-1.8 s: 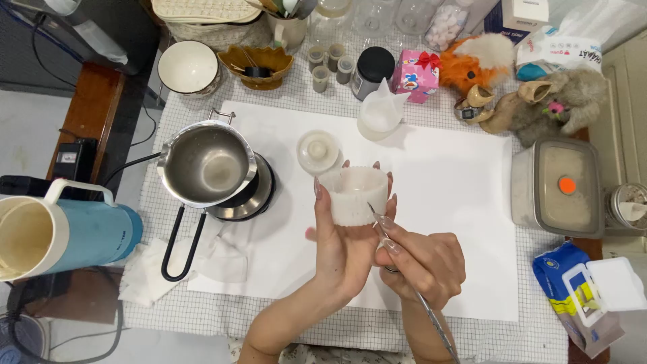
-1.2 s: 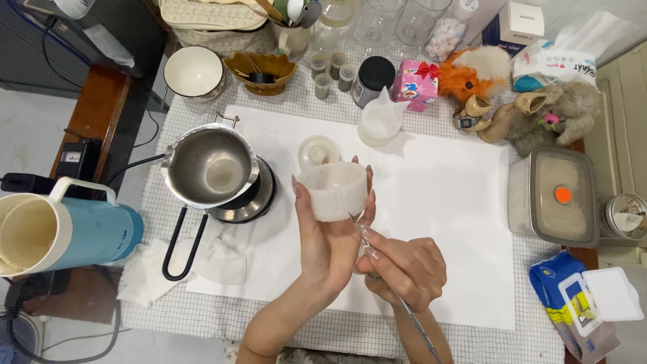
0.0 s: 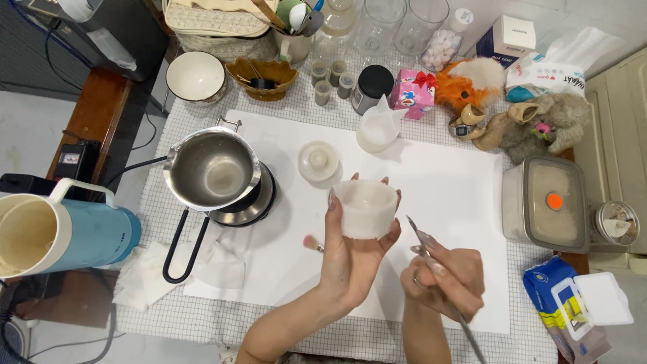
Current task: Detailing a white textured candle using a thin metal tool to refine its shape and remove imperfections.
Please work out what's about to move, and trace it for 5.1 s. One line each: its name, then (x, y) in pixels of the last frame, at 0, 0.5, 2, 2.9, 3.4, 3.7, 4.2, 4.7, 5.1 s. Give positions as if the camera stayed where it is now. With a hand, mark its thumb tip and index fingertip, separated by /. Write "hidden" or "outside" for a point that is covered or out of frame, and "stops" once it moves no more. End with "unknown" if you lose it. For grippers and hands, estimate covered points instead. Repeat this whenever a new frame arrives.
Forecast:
white ribbed cup-shaped candle: (366, 209) (362, 205) (346, 201) (355, 206) (344, 200) (353, 203) (345, 203) (356, 205) (359, 206)
thin metal sculpting tool: (452, 302) (426, 292) (402, 291) (418, 296) (413, 300) (415, 300) (408, 299) (425, 297) (422, 296)
left hand: (334, 196)/(356, 179) (330, 195)/(353, 174) (322, 195)/(362, 180) (332, 202)/(355, 178) (322, 194)/(337, 172) (331, 200)/(346, 172) (324, 200)/(342, 174) (334, 203)/(345, 171) (343, 205)/(351, 174)
right hand: (426, 278)/(443, 276) (394, 260)/(404, 254) (382, 244)/(379, 248) (403, 248)/(396, 257) (387, 255)/(384, 257) (378, 263)/(392, 260) (378, 267)/(385, 262) (393, 269)/(402, 260) (394, 269)/(408, 265)

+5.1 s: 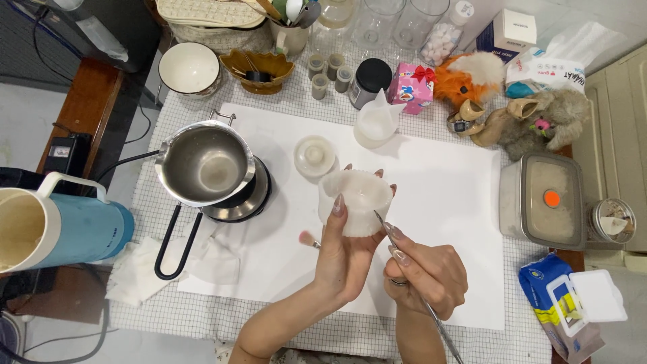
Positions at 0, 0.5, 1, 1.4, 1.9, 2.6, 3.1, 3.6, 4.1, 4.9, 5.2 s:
white ribbed cup-shaped candle: (357, 203) (342, 195) (349, 199) (337, 192) (353, 200) (340, 196) (357, 206) (352, 207) (346, 205) (326, 196) (301, 196)
thin metal sculpting tool: (421, 295) (415, 297) (413, 290) (407, 300) (424, 290) (420, 304) (434, 304) (414, 310) (408, 306) (388, 302) (366, 304)
left hand: (340, 202)/(349, 170) (323, 189)/(336, 168) (331, 191)/(346, 170) (318, 182)/(331, 166) (335, 192)/(351, 172) (324, 187)/(336, 171) (339, 202)/(356, 176) (328, 197)/(356, 178) (325, 199)/(351, 177) (302, 185)/(319, 166) (240, 192)/(310, 159)
right hand: (392, 268)/(406, 263) (384, 257)/(386, 253) (397, 242)/(389, 249) (383, 249)/(375, 247) (406, 242)/(397, 246) (387, 252)/(382, 250) (398, 272)/(411, 267) (392, 273)/(400, 276) (383, 271)/(390, 271) (371, 257)/(363, 257) (351, 269)/(335, 258)

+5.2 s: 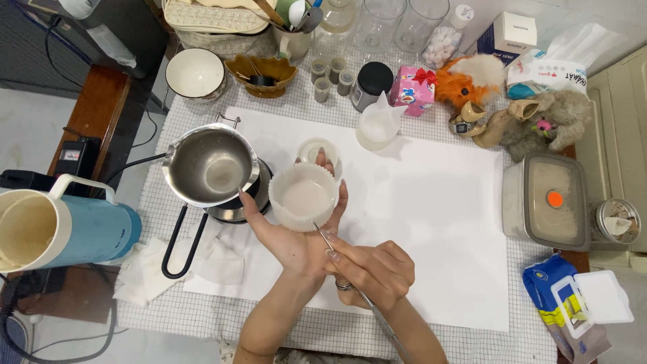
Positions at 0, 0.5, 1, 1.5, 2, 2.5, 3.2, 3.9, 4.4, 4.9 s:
white ribbed cup-shaped candle: (303, 196) (293, 196) (281, 196) (333, 195) (339, 195) (339, 197) (359, 210) (368, 214) (375, 216) (342, 200)
thin metal sculpting tool: (367, 301) (352, 300) (347, 301) (448, 287) (413, 293) (427, 291) (443, 293) (447, 293) (500, 286) (450, 300)
left hand: (244, 192)/(311, 160) (249, 188)/(289, 166) (247, 189)/(279, 163) (284, 172)/(325, 159) (295, 172)/(348, 163) (296, 174)/(341, 168) (326, 187)/(373, 189) (339, 191)/(382, 188) (339, 187)/(377, 188) (304, 176)/(349, 172)
right hand: (352, 267)/(336, 257) (336, 262)/(322, 255) (314, 266)/(317, 259) (411, 249)/(411, 245) (373, 258)/(377, 249) (369, 249)/(379, 238) (390, 244)/(383, 243) (394, 245)/(399, 239) (433, 253)/(430, 238) (393, 284)/(376, 247)

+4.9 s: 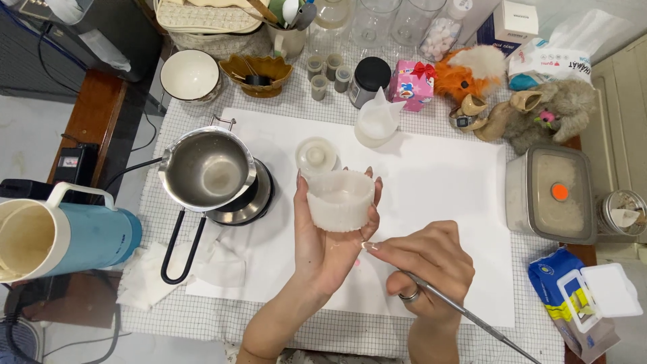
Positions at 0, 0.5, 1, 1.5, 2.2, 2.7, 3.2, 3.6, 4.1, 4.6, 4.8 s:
white ribbed cup-shaped candle: (340, 200) (340, 204) (347, 207) (358, 210) (354, 210) (338, 206) (334, 208) (347, 214) (342, 214) (320, 203) (343, 209)
thin metal sculpting tool: (451, 302) (410, 301) (422, 298) (413, 296) (495, 297) (422, 307) (400, 305) (408, 302) (396, 307) (380, 301) (395, 295)
left hand: (300, 177)/(346, 172) (298, 184)/(343, 173) (313, 186)/(355, 174) (323, 187)/(376, 183) (318, 184)/(362, 180) (297, 182)/(353, 176) (289, 185)/(352, 178) (303, 192)/(358, 187) (301, 190)/(362, 185) (274, 188)/(338, 167) (296, 189)/(349, 178)
right hand: (391, 287)/(375, 249) (363, 273)/(366, 239) (383, 286)/(357, 244) (367, 259)/(360, 233) (456, 283)/(456, 264) (365, 273)/(374, 263) (358, 271)/(365, 262) (376, 290)/(377, 263) (379, 285)/(365, 266) (350, 273)/(343, 257) (378, 273)/(367, 260)

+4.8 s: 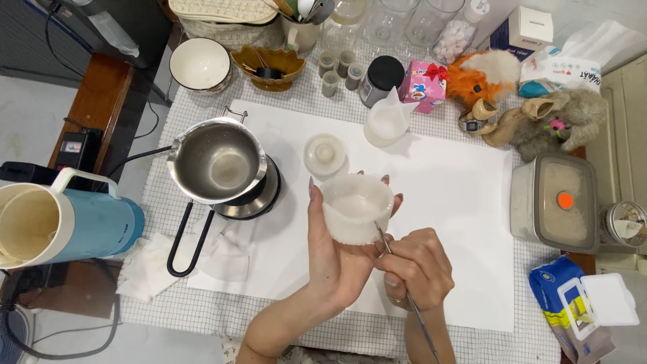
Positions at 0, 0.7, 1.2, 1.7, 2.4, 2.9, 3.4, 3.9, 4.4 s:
white ribbed cup-shaped candle: (357, 208) (364, 203) (351, 194) (339, 192) (339, 197) (340, 198) (326, 198) (285, 200) (290, 195)
thin metal sculpting tool: (409, 297) (417, 303) (425, 284) (419, 259) (410, 272) (404, 279) (374, 269) (333, 264) (331, 260)
left hand: (311, 186)/(363, 177) (340, 204)/(389, 189) (311, 182)/(373, 177) (321, 197)/(369, 177) (330, 213)/(364, 179) (333, 223)/(354, 177) (317, 227)/(351, 191) (249, 219)/(272, 168) (249, 210)/(284, 165)
right hand: (393, 275)/(380, 260) (400, 269)/(387, 272) (424, 248)/(419, 234) (400, 244)/(414, 237) (389, 245)/(392, 234) (384, 255)/(391, 242) (368, 254)/(370, 241) (363, 273)/(334, 241) (352, 257)/(335, 240)

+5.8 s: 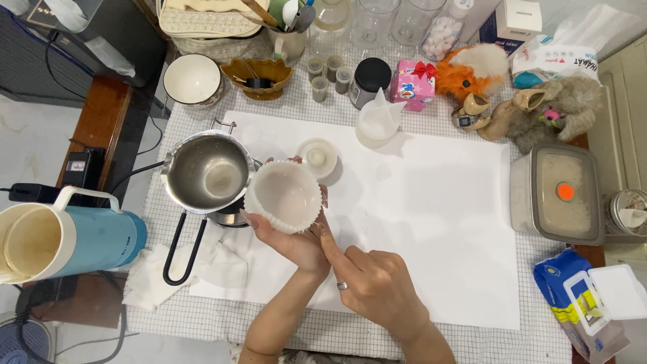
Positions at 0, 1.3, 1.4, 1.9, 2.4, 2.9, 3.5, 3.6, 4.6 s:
white ribbed cup-shaped candle: (284, 196) (302, 186) (303, 186) (303, 185) (304, 184) (306, 183) (308, 183) (308, 182) (303, 185)
thin metal sculpting tool: (326, 253) (351, 242) (349, 239) (339, 237) (338, 236) (340, 234) (344, 233) (344, 232) (347, 248)
left hand: (251, 210)/(268, 167) (281, 204)/(307, 170) (283, 202)/(315, 168) (284, 202)/(307, 166) (287, 200)/(291, 160) (291, 197)/(297, 158) (294, 194)/(316, 166) (296, 193)/(321, 171) (262, 190)/(303, 153)
right hand: (367, 276)/(326, 238) (340, 235)/(346, 206) (342, 232)/(342, 206) (347, 229)/(339, 204) (345, 222)/(341, 201) (345, 219)/(344, 200) (352, 216)/(345, 199) (354, 216)/(346, 197) (348, 252)/(348, 246)

